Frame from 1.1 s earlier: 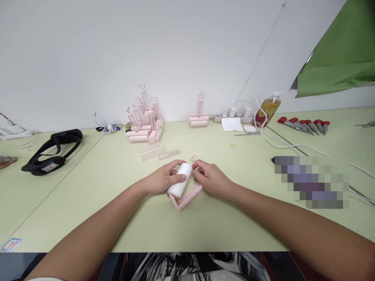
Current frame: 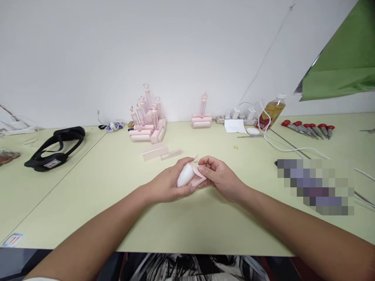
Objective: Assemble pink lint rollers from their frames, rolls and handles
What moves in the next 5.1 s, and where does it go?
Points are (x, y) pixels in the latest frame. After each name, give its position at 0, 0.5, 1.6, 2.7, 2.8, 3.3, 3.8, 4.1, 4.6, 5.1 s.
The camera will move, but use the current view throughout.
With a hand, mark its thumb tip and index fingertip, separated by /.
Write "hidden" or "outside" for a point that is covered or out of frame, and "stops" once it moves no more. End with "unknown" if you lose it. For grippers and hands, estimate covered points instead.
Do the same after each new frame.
white lint roll: (185, 175) (186, 173) (190, 181) (193, 186) (193, 186) (192, 185) (193, 187) (192, 185) (185, 173) (182, 180)
pink roller frame: (198, 179) (196, 176) (190, 188) (199, 186) (200, 186) (199, 185) (200, 185) (201, 183) (189, 181) (182, 194)
left hand: (192, 188)/(193, 160) (194, 185)/(194, 161) (184, 188)/(200, 179) (180, 192)/(198, 182) (180, 191)/(199, 183) (180, 189)/(196, 184) (181, 190)/(195, 185) (181, 191)/(198, 178) (184, 174)/(182, 165) (176, 165)/(173, 157)
right hand: (198, 166)/(199, 168) (193, 179)/(193, 173) (199, 190)/(187, 180) (197, 194)/(190, 186) (196, 197)/(189, 186) (195, 194)/(190, 186) (192, 199)/(191, 187) (192, 197)/(186, 180) (202, 166)/(192, 157) (204, 167)/(193, 162)

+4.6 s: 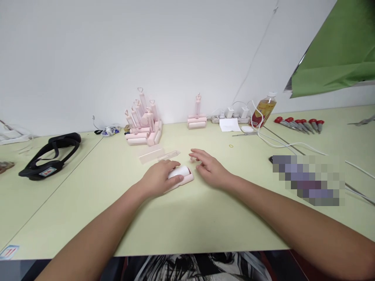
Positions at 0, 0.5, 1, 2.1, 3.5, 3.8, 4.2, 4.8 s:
white lint roll: (179, 173) (176, 181) (176, 181) (176, 181) (176, 181) hidden hidden hidden
pink roller frame: (183, 181) (176, 194) stops
clear pink roller handle: (169, 156) (172, 160) (170, 165) (181, 179) (181, 171) (185, 181) (185, 173) (184, 174)
pink heart-shaped handle cap: (192, 159) hidden hidden (197, 178) (201, 171) hidden hidden hidden
left hand: (181, 175)/(179, 166) (173, 166)/(170, 158) (166, 172)/(175, 165) (185, 185)/(181, 180) (182, 178)/(179, 164) (189, 187)/(187, 175) (186, 179)/(180, 172) (183, 176)/(178, 174)
right hand: (198, 166)/(188, 157) (201, 167)/(190, 162) (204, 166)/(193, 161) (193, 180)/(198, 185) (195, 178)/(194, 175) (192, 192)/(191, 185) (192, 189)/(194, 188) (190, 187)/(195, 188)

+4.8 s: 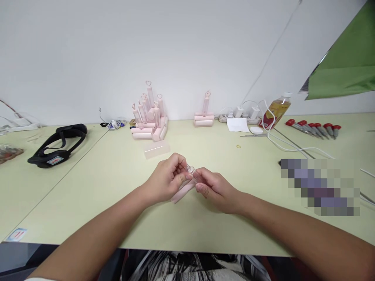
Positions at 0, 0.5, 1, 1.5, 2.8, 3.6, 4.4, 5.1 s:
white lint roll: hidden hidden hidden hidden hidden (185, 177) (181, 167) (184, 167)
pink roller frame: (183, 191) (183, 191) (183, 191) (183, 191) (183, 191) (190, 184) (187, 173) (190, 173)
clear pink roller handle: (192, 172) (195, 171) (196, 176) (196, 177) (196, 177) (199, 173) (199, 178) (199, 178)
left hand: (190, 174)/(184, 171) (186, 168)/(188, 173) (187, 178)/(185, 190) (190, 179)/(182, 188) (190, 180)/(183, 186) (188, 188)/(186, 176) (189, 168)/(187, 160) (193, 168)/(188, 160)
right hand: (196, 185)/(200, 187) (199, 180)/(198, 175) (199, 184)/(193, 174) (197, 185)/(194, 174) (196, 185)/(194, 174) (200, 180)/(196, 179) stops

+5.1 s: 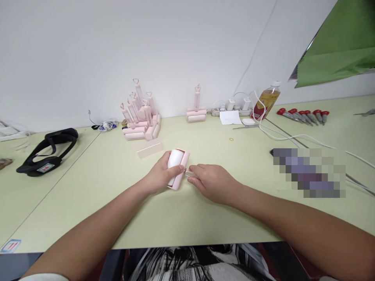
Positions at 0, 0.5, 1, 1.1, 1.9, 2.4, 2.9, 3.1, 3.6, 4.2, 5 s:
pink roller frame: (181, 170) (181, 166) (182, 165) (184, 160) (179, 155) (191, 140) (196, 121) (196, 122) (199, 121) stops
clear pink roller handle: (192, 174) (192, 170) (193, 168) (195, 166) (193, 160) (197, 129) (196, 105) (197, 104) (200, 105) stops
pink heart-shaped handle cap: hidden hidden hidden hidden (209, 166) (201, 119) (196, 92) (197, 91) (201, 95) stops
translucent roller cover: (150, 150) (150, 150) (155, 146) (164, 144) (173, 155) (189, 145) (195, 124) (196, 124) (199, 124) stops
pink roller frame: (152, 131) (152, 131) (152, 131) (152, 131) (152, 131) (152, 131) (152, 131) (152, 131) (152, 131) (152, 131) (161, 132)
clear pink handle with heart loop: (148, 116) (148, 116) (148, 116) (148, 116) (148, 116) (148, 116) (148, 116) (148, 116) (148, 116) (148, 116) (164, 116)
left hand: (185, 165)/(181, 157) (173, 154)/(173, 151) (157, 149)/(154, 141) (161, 147)/(159, 141) (171, 150)/(172, 148) (175, 152)/(178, 156) (181, 165)/(183, 164) (181, 166)/(183, 165) (181, 167)/(183, 165) (183, 166)/(184, 165) (167, 150)/(166, 153)
right hand: (190, 179)/(191, 176) (193, 174)/(193, 172) (193, 171)/(196, 174) (194, 169)/(196, 171) (200, 156)/(189, 154) (192, 134)/(198, 138) (194, 113)/(197, 114) (195, 112)/(198, 114) (179, 124)/(179, 123) (161, 122)/(164, 115) (160, 120)/(162, 121)

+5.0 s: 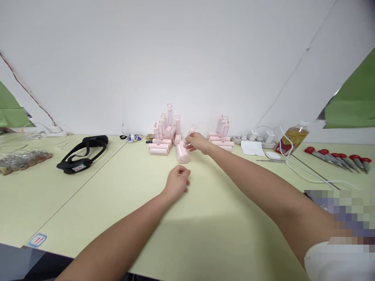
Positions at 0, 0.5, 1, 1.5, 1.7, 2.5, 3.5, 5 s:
pink roller frame: (183, 151) (210, 170) (228, 177) (225, 179) (217, 176) (201, 194) (202, 190) (203, 194)
clear pink handle with heart loop: (190, 137) (231, 164) (231, 164) (231, 163) (230, 166) (215, 225) (208, 222) (208, 227)
translucent roller cover: (181, 155) (199, 173) (214, 157) (221, 158) (229, 161) stops
white lint roll: hidden (204, 171) (229, 184) (227, 187) (215, 181) (202, 184) (203, 178) (202, 174)
left hand: (190, 170)/(187, 173) (196, 168)/(191, 168) (210, 164)/(209, 152) (215, 165)/(218, 153) (207, 177)/(209, 164) (207, 190)/(207, 185) (204, 178)/(200, 174) (199, 176)/(186, 173)
right hand: (185, 140)/(187, 141) (222, 163)/(222, 165) (228, 161)/(225, 162) (227, 162)/(224, 163) (227, 160)/(226, 163) (207, 185)/(209, 179) (208, 177)/(215, 177) (217, 177)/(210, 174)

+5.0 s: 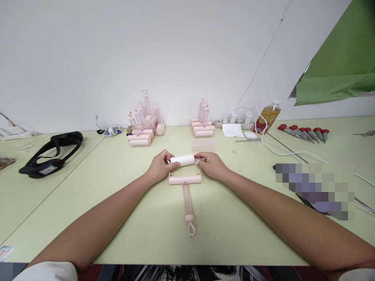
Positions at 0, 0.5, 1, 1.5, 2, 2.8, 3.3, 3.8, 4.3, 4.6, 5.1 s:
pink roller frame: (185, 180) (185, 180) (185, 180) (185, 180) (185, 180) (186, 171) (185, 173) (184, 175) (178, 172) (182, 144) (210, 154)
clear pink handle with heart loop: (189, 208) (189, 208) (189, 208) (189, 208) (189, 208) (197, 176) (197, 176) (197, 173) (204, 162) (198, 176) (196, 177)
white lint roll: (183, 161) (191, 151) (225, 140) stops
round pink roll end cap: (197, 161) (198, 159) (198, 159) (210, 161) (211, 160) (209, 157) (209, 157) (209, 157) hidden hidden hidden
round pink roll end cap: (169, 160) (167, 161) (185, 156) hidden hidden (200, 157) (200, 157) (200, 157) hidden hidden hidden
left hand: (180, 163)/(168, 161) (172, 162)/(170, 164) (185, 161)/(187, 158) (205, 157)/(207, 156) (211, 159)/(210, 158) (190, 165)/(187, 163) (189, 168)/(193, 169) (187, 173)/(189, 174) (185, 172)/(186, 173) (188, 145)/(181, 148) (207, 152)/(206, 150)
right hand: (198, 162)/(192, 159) (202, 147)/(204, 151) (226, 134)/(227, 133) (221, 135)/(221, 131) (225, 128)/(223, 126) (198, 181)/(204, 183) (198, 182)/(202, 182) (200, 179)/(200, 179) (208, 169)/(204, 166) (200, 182)/(202, 179) (199, 183)/(202, 181)

